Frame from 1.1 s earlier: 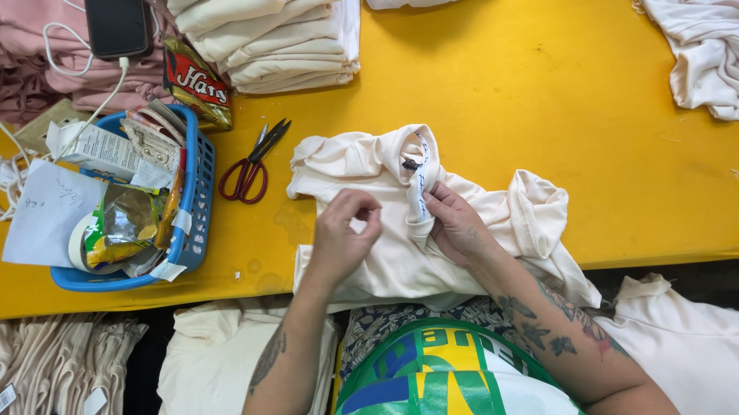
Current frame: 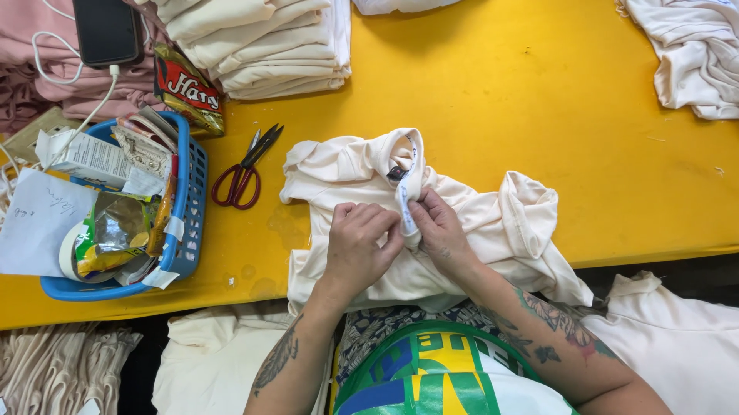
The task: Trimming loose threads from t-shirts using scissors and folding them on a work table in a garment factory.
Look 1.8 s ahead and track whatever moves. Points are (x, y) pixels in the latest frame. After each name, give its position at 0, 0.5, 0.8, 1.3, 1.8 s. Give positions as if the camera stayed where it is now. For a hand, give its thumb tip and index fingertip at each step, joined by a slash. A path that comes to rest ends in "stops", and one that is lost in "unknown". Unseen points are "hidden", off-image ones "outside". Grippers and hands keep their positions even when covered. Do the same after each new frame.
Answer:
cream t-shirt: (413, 231) (393, 222) (393, 222) (400, 222) (390, 223)
black thread snips: (263, 144) (263, 144) (263, 145) (344, 130) (370, 140)
left hand: (397, 224)/(400, 227) (228, 198)/(226, 196) (268, 163)/(255, 144) (345, 153)/(336, 126) (361, 155)/(360, 136)
right hand: (412, 200)/(406, 199) (378, 117)/(380, 128) (362, 127)/(365, 131) (378, 112)/(374, 118) (374, 118)/(368, 123)

